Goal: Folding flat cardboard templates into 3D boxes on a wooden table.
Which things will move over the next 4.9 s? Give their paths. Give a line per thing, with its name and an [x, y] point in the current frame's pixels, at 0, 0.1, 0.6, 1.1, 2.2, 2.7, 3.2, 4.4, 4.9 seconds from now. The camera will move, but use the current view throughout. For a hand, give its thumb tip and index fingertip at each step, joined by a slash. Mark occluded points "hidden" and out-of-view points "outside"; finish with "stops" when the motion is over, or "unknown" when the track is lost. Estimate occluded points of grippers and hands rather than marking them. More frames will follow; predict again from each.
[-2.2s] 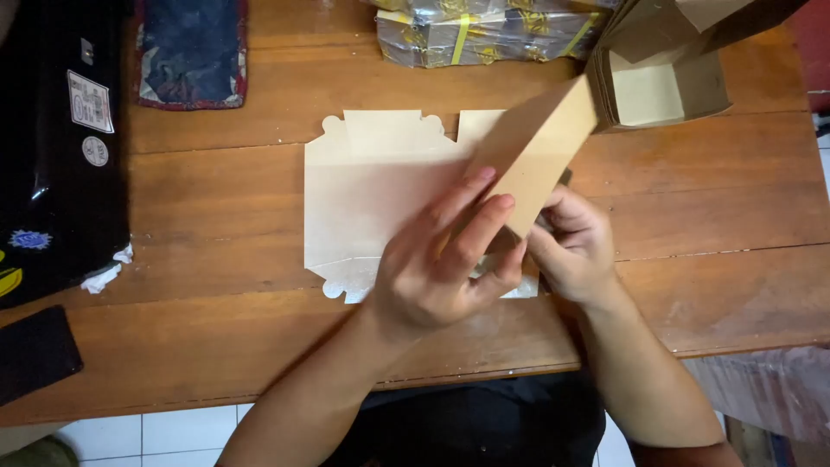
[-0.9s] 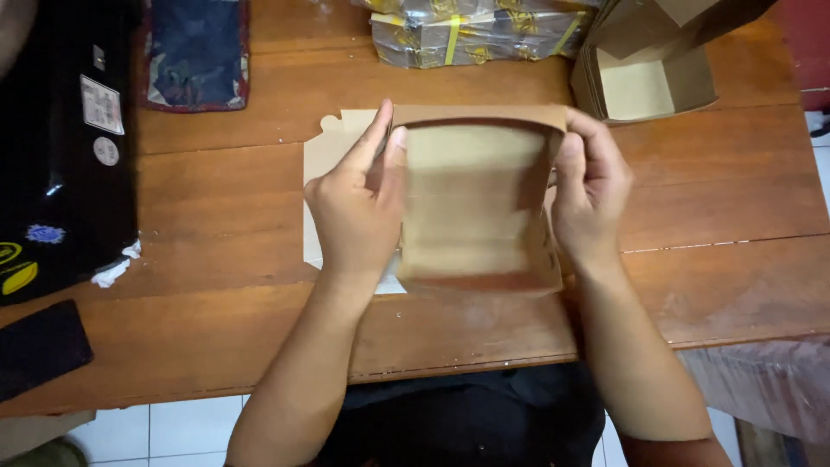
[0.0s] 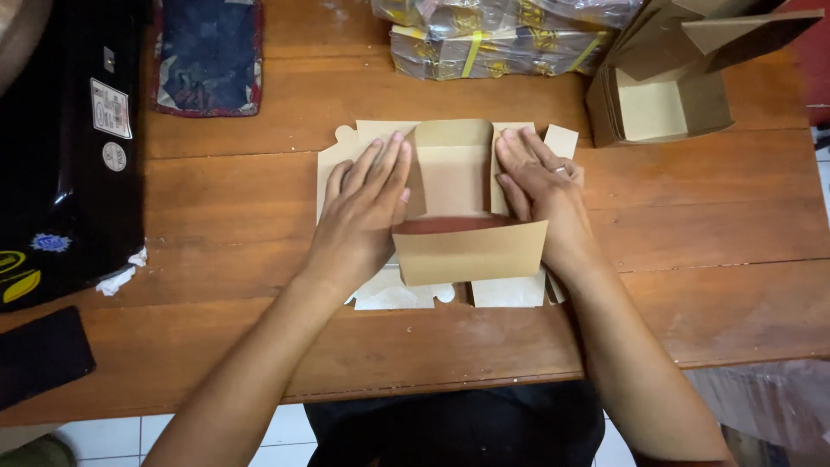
brown cardboard box with hinged lid: [464, 214] [466, 215] [468, 217] [468, 216] [466, 220] [472, 215] [477, 203] [492, 152] [481, 129]
left hand: [401, 194]/[406, 146] [404, 193]/[409, 148] [405, 198]/[411, 152] [410, 193]/[412, 150] [422, 170]/[428, 127] [421, 167]/[416, 132] [454, 156]/[449, 150] [420, 197]/[397, 203] [432, 152]/[413, 131]
right hand: [503, 175]/[499, 138] [501, 179]/[494, 142] [495, 195]/[481, 151] [493, 190]/[483, 151] [497, 175]/[479, 136] [496, 155]/[491, 118] [550, 148]/[556, 135] [526, 183]/[529, 197] [547, 149]/[548, 160]

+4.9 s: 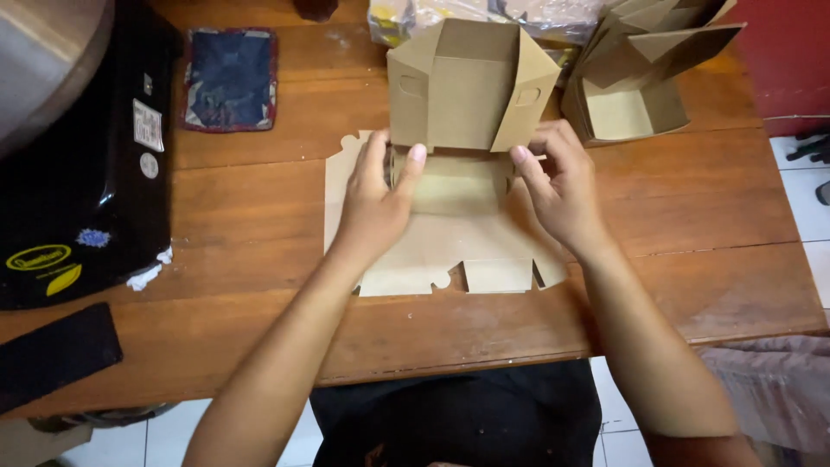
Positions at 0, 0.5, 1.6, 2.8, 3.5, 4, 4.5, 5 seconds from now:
brown cardboard box with hinged lid: [464, 130] [691, 86] [633, 76] [600, 128] [635, 114] [642, 148] [637, 167] [655, 171]
stack of nested brown cardboard boxes: [628, 80] [628, 80] [628, 80] [627, 52] [659, 46] [630, 150] [619, 169] [628, 175]
left hand: [422, 147]/[407, 134] [622, 116]/[602, 105] [598, 97]/[580, 76] [557, 118]/[545, 93] [632, 95]/[589, 48] [686, 73]/[662, 101] [654, 65]/[658, 61] [713, 63]/[693, 82]
right hand: [522, 146]/[524, 156] [767, 106]/[780, 101] [675, 99]/[683, 64] [642, 128]/[635, 132] [718, 91]/[727, 44] [732, 87]/[727, 88] [727, 85]/[713, 98] [755, 76]/[742, 109]

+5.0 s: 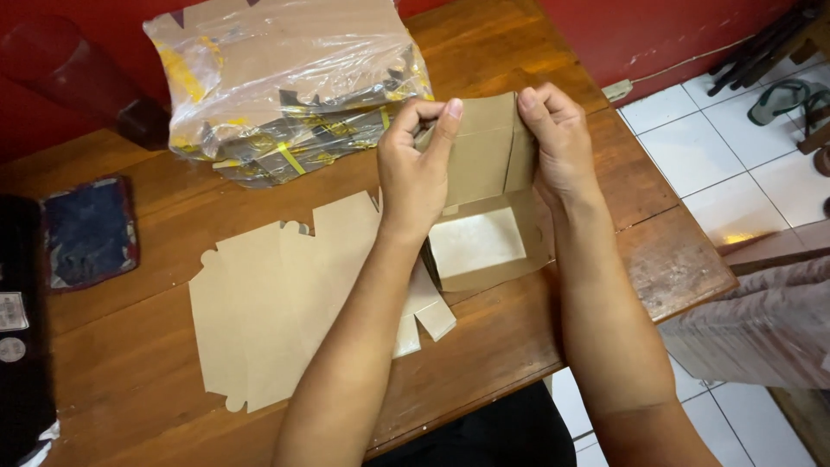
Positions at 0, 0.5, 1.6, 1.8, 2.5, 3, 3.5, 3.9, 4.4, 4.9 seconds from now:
brown cardboard box with hinged lid: [482, 201] [440, 156] [452, 128] stops
stack of nested brown cardboard boxes: [475, 205] [433, 159] [441, 109] stops
flat die-cut cardboard template: [311, 301] [311, 301] [311, 301] [311, 301] [314, 302] [295, 312] [286, 311] [291, 307] [306, 304] [306, 300]
left hand: [453, 106]/[455, 123] [371, 126]/[375, 133] [279, 279]/[278, 262] [290, 398]/[271, 338] [244, 377]/[203, 336] [271, 420]/[257, 384] [255, 420]/[250, 384] [245, 381]/[246, 366] [253, 382]/[254, 364] [284, 389]/[272, 367]
right hand: [523, 92]/[532, 121] [495, 111]/[503, 80] [482, 131]/[473, 126] [339, 268]/[348, 281] [282, 315]/[256, 273] [265, 360]/[238, 327] [254, 411]/[255, 383] [245, 386]/[246, 371] [275, 350]/[263, 288] [296, 343]/[275, 275]

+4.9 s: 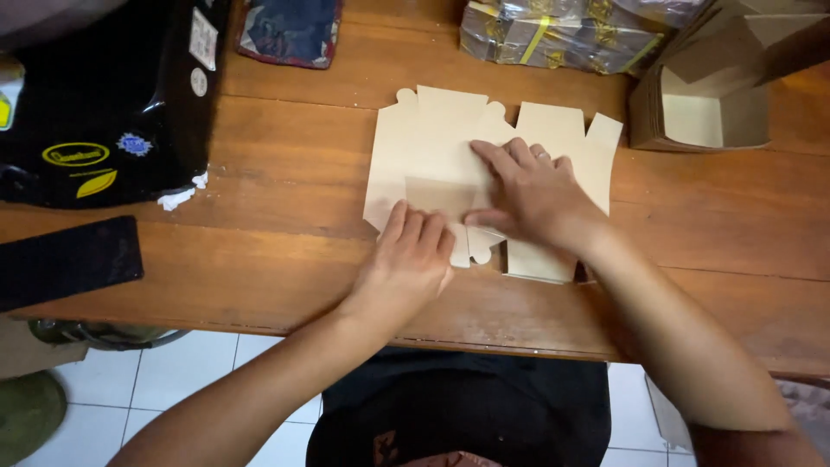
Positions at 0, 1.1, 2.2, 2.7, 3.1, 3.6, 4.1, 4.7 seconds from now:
left hand: [443, 253]/[442, 228] [457, 192]/[431, 142] [461, 198]/[444, 147] [474, 181]/[461, 131] [478, 182]/[457, 144] [486, 183]/[482, 128] [493, 193]/[471, 140] [462, 265]/[483, 186]
right hand: [469, 218]/[475, 144] [466, 133]/[464, 124] [480, 157]/[471, 123] [492, 152]/[487, 96] [495, 136]/[498, 132] [484, 165]/[485, 138] [514, 193]/[517, 143] [485, 263]/[491, 236]

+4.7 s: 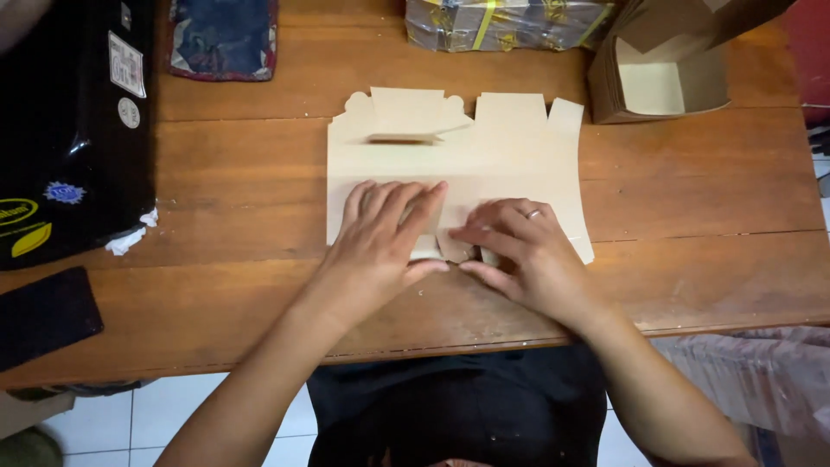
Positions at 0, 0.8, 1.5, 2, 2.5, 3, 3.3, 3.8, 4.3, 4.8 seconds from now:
flat die-cut cardboard template: [454, 179] [456, 174] [460, 177] [463, 181] [455, 176] [454, 174] [455, 177] [456, 181] [456, 183] [460, 195]
left hand: [436, 270]/[444, 188] [455, 255]/[443, 223] [495, 268]/[485, 215] [488, 249]/[493, 245] [508, 233]/[501, 222] [512, 236]/[513, 226] [497, 271]/[502, 230] [513, 239]/[521, 208] [521, 256]/[513, 261] [499, 166]/[498, 125]
right hand: [458, 267]/[460, 238] [459, 221]/[462, 189] [523, 279]/[529, 201] [535, 261]/[535, 246] [532, 234]/[540, 216] [522, 232]/[557, 188] [542, 234]/[575, 185] [531, 148]/[542, 97] [508, 151]/[515, 98] [507, 168]/[518, 114]

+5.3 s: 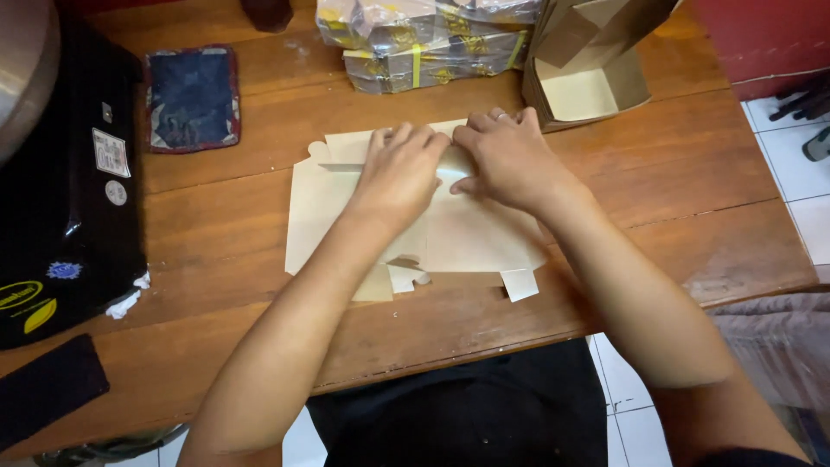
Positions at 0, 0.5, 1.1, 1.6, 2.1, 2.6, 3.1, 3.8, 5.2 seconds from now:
flat die-cut cardboard template: [418, 218] [411, 220] [414, 219] [412, 216] [406, 217] [406, 217] [407, 217] [409, 218] [414, 237]
left hand: [437, 183]/[444, 147] [456, 198]/[457, 176] [483, 211]/[463, 175] [492, 206]/[465, 164] [491, 207]/[464, 175] [493, 208]/[464, 169] [491, 211]/[471, 170] [490, 214]/[469, 175] [481, 161]/[484, 167]
right hand: [463, 191]/[462, 149] [466, 201]/[467, 178] [493, 197]/[489, 173] [512, 173]/[500, 137] [496, 191]/[500, 175] [494, 198]/[498, 169] [526, 200]/[531, 153] [538, 227]/[546, 212] [518, 177]/[523, 162]

